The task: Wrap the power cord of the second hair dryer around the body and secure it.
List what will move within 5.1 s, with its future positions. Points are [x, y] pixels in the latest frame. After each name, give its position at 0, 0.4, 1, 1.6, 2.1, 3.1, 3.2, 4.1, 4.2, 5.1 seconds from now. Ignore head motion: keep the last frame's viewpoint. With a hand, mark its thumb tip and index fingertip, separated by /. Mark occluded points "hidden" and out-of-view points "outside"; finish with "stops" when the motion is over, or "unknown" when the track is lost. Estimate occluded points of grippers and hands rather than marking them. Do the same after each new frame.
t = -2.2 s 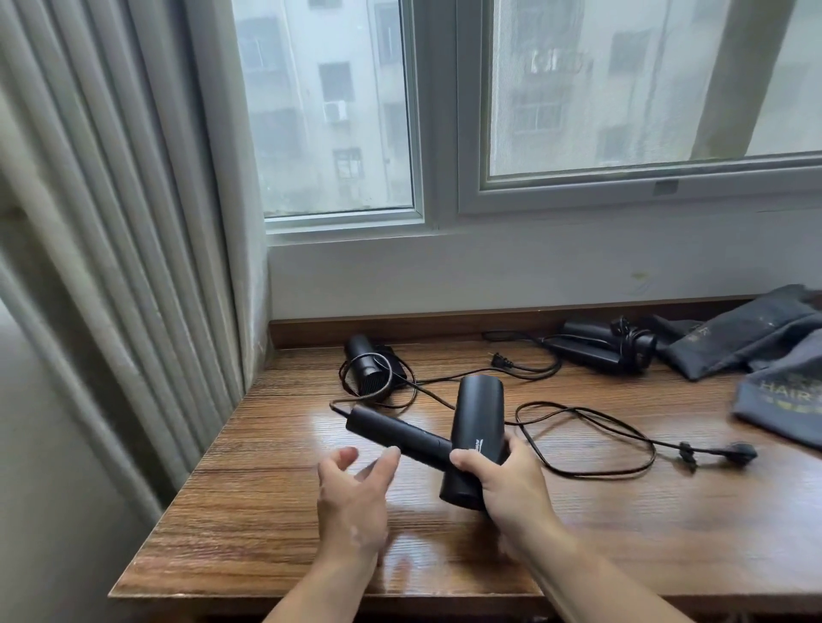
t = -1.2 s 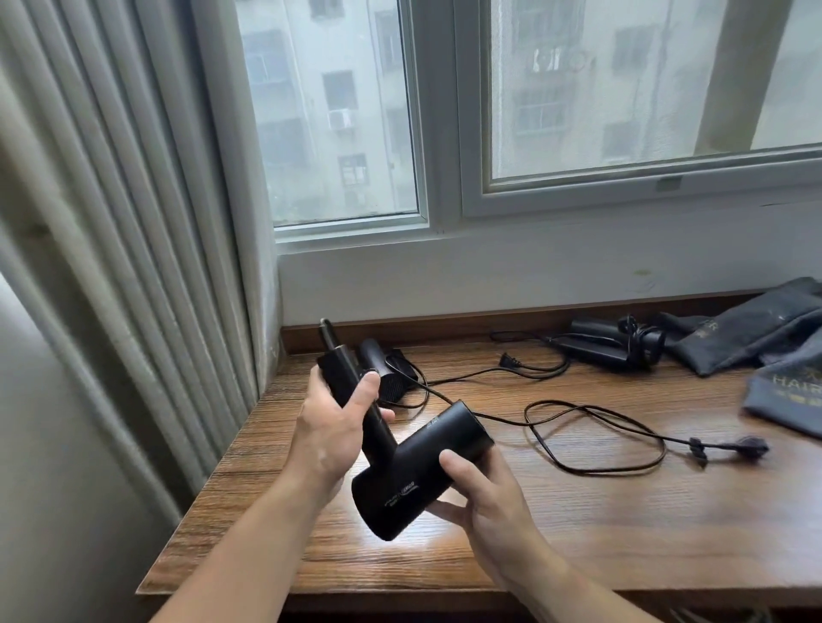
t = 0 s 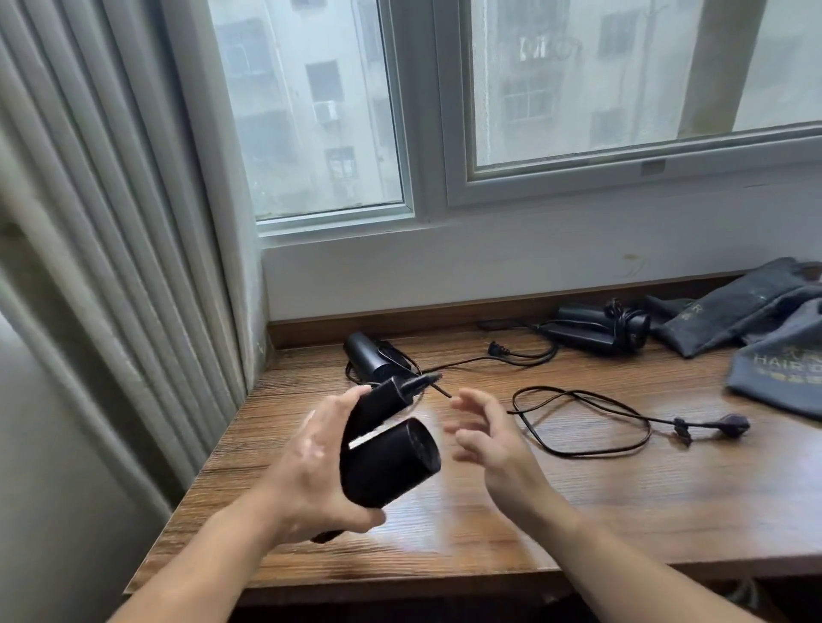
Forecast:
black folding hair dryer with white logo: [379, 456] [344, 483] [317, 468] [300, 452] stops
left hand: [382, 519]/[375, 390] [334, 540]/[358, 418] [321, 505]/[326, 401] [429, 473]/[412, 494] [422, 498]/[432, 440] [467, 493]/[438, 515] [450, 505]/[414, 533] [414, 488]/[391, 513] [412, 486]/[401, 504] [435, 529]/[428, 551]
right hand: [456, 432]/[450, 391] [424, 447]/[433, 456] [476, 479]/[480, 486] [470, 480]/[477, 480] [481, 492]/[480, 486] [454, 503]/[455, 502] [469, 492]/[471, 490] [490, 490]/[485, 489] [483, 489]/[479, 488] [478, 497]/[472, 491]

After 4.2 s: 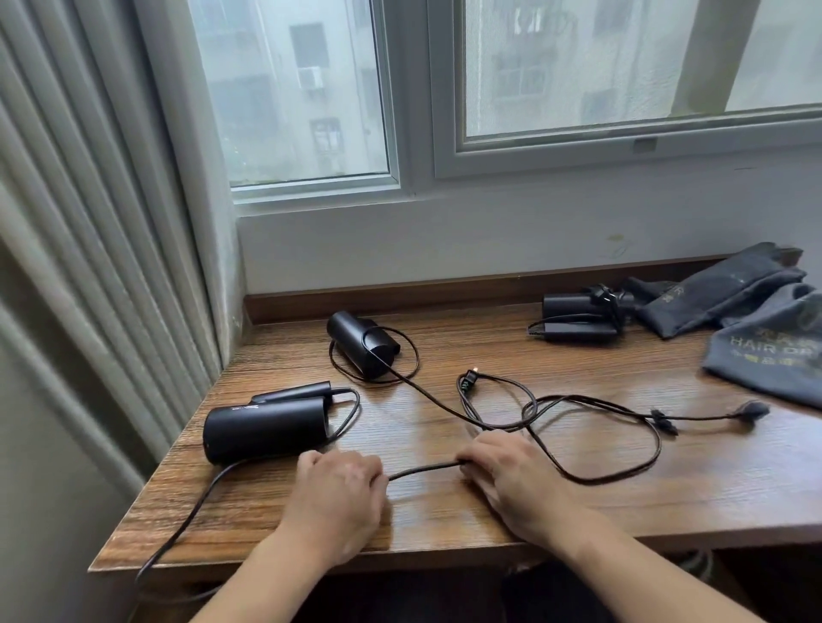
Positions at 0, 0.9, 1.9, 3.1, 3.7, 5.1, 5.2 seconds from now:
left hand: [390, 461]/[379, 479] [413, 504]/[405, 525] [469, 495]/[454, 451] [406, 479]/[416, 476] [402, 475]/[411, 469] [397, 459]/[417, 435] [403, 466]/[424, 448]
right hand: [462, 464]/[458, 463] [456, 472]/[451, 467] [450, 477]/[437, 453] [495, 402]/[492, 394] [555, 364]/[546, 369] [480, 389]/[473, 402] [493, 385]/[485, 388]

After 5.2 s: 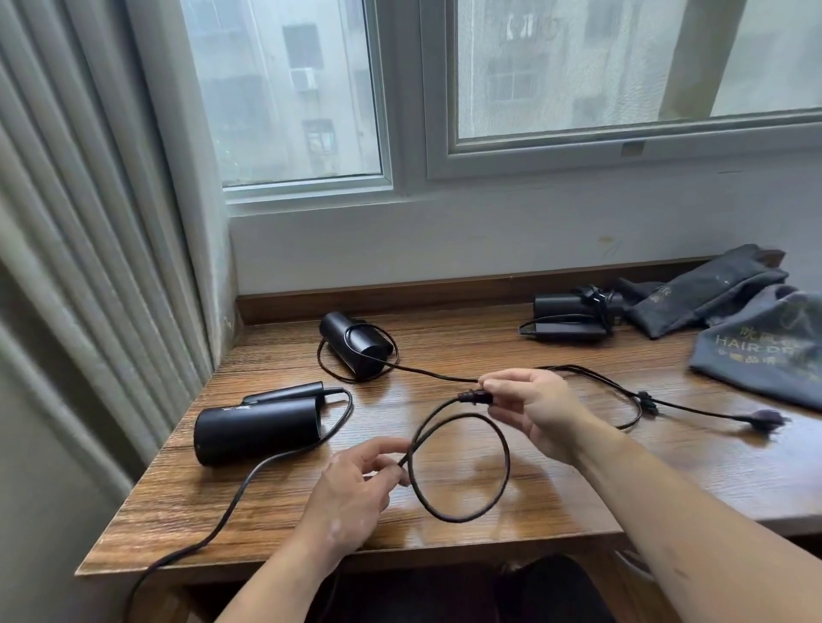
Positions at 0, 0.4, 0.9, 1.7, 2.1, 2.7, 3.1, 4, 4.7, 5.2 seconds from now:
black folding hair dryer with white logo: [259, 426] [259, 426] [259, 426] [268, 422] [271, 421] [309, 365] [309, 362] [362, 446] [335, 385] [321, 380]
left hand: [395, 465]/[416, 447] [364, 445]/[374, 433] [376, 446]/[380, 428] [280, 439]/[280, 370] [277, 449]/[279, 380] [339, 392]/[291, 341] [356, 357]/[307, 358] [363, 466]/[356, 409] [308, 360]/[321, 384] [268, 352]/[314, 366]
right hand: [485, 384]/[477, 387] [571, 376]/[549, 373] [523, 386]/[511, 398] [337, 457]/[330, 432] [339, 452]/[335, 433] [323, 418]/[327, 381] [321, 405]/[336, 351] [413, 471]/[365, 388] [361, 418]/[353, 435] [366, 460]/[374, 494]

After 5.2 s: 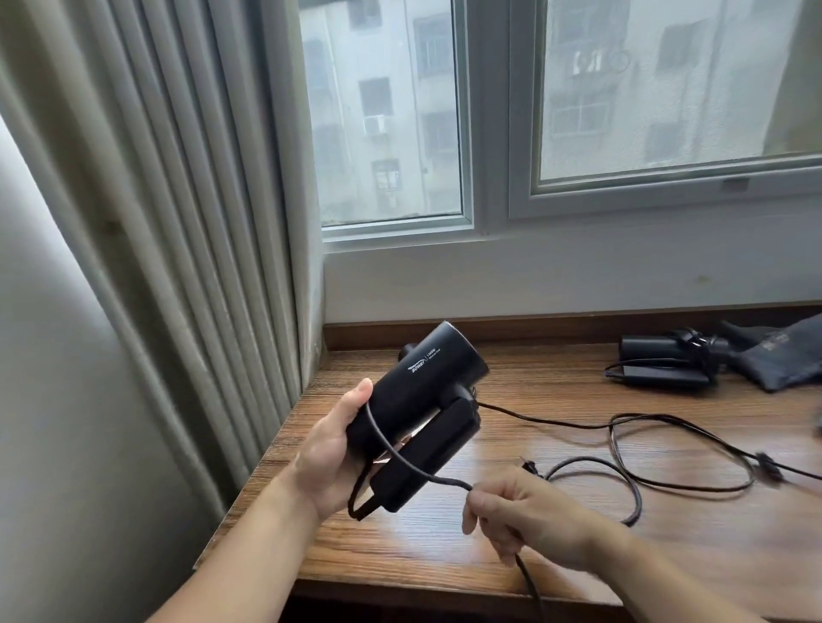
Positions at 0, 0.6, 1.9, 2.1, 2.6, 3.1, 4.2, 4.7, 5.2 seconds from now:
black folding hair dryer with white logo: [417, 411] [463, 549] [344, 392] [348, 399] [431, 498] [463, 552] [360, 393] [373, 388] [453, 481]
left hand: [373, 381]/[408, 397] [437, 514]/[460, 471] [295, 389]/[340, 387] [295, 392]/[349, 385] [406, 439]/[435, 452] [455, 499]/[470, 476] [321, 393]/[338, 392] [344, 395]/[356, 382] [427, 467]/[437, 426]
right hand: [462, 495]/[467, 531] [464, 466]/[487, 465] [491, 446]/[479, 466] [493, 454]/[492, 479] [491, 448]/[512, 456] [470, 426]/[499, 418] [497, 443]/[486, 452] [485, 449]/[492, 471] [515, 442]/[505, 447]

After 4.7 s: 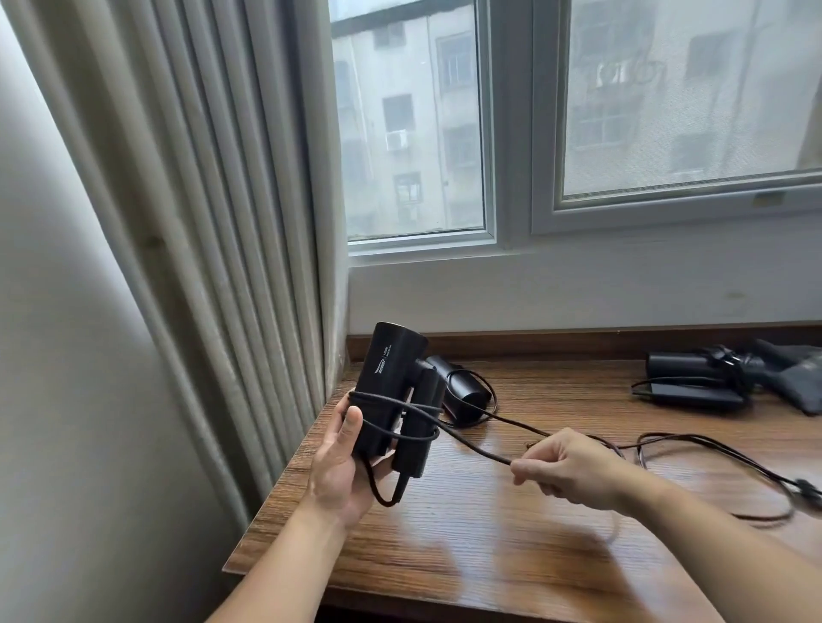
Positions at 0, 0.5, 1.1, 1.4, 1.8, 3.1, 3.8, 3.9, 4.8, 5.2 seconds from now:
black folding hair dryer with white logo: [397, 399] [475, 494] [498, 540] [494, 515] [463, 475] [464, 405] [491, 487] [490, 505] [494, 528] [488, 521]
left hand: [370, 406]/[380, 393] [451, 479]/[460, 439] [491, 518]/[497, 465] [490, 492]/[487, 448] [461, 452]/[450, 418] [438, 412]/[464, 415] [479, 454]/[463, 395] [493, 470]/[488, 429] [512, 538]/[498, 432] [506, 529]/[494, 435]
right hand: [507, 464]/[515, 487] [538, 458]/[528, 463] [489, 465]/[492, 445] [487, 443]/[480, 438] [509, 398]/[515, 396] [545, 438]/[529, 451] [548, 413]/[538, 431] [531, 420]/[522, 440] [532, 441]/[522, 445] [546, 458]/[537, 446]

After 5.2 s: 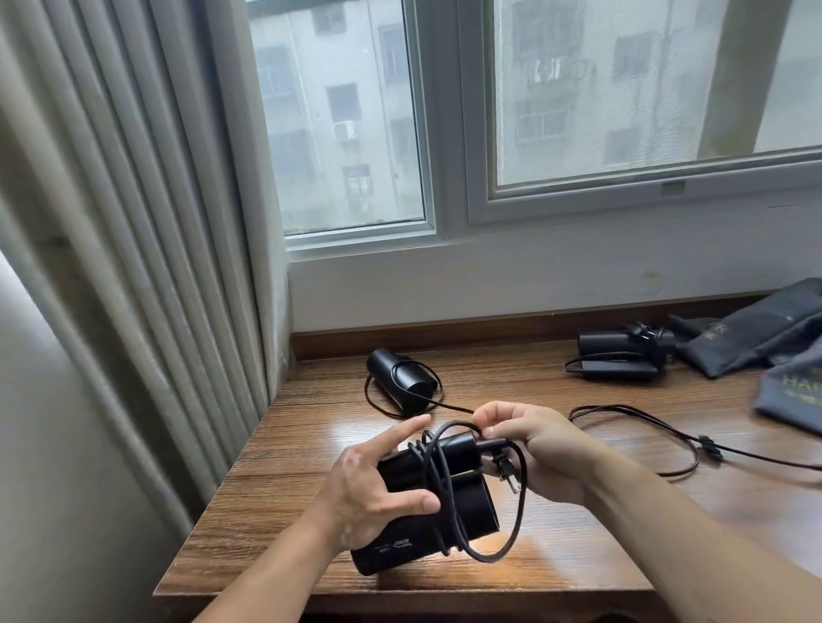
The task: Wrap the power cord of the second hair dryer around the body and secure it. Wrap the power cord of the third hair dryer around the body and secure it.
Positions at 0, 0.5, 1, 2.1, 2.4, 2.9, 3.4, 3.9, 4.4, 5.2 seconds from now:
black folding hair dryer with white logo: [428, 506] [417, 498] [415, 494] [413, 491] [413, 487] [419, 477] [466, 447] [506, 382] [515, 346] [513, 343]
left hand: [445, 512]/[432, 422] [438, 484]/[410, 413] [438, 479]/[408, 409] [433, 469]/[403, 413] [432, 472]/[406, 415] [440, 464]/[406, 409] [474, 428]/[451, 394] [494, 418]/[457, 369] [499, 354]/[467, 349] [425, 362]/[407, 346]
right hand: [483, 439]/[473, 428] [471, 469]/[470, 419] [480, 461]/[478, 435] [480, 483]/[483, 460] [490, 478]/[488, 451] [477, 467]/[487, 427] [480, 465]/[509, 407] [526, 392]/[535, 380] [527, 363]/[531, 352] [519, 402]/[532, 378]

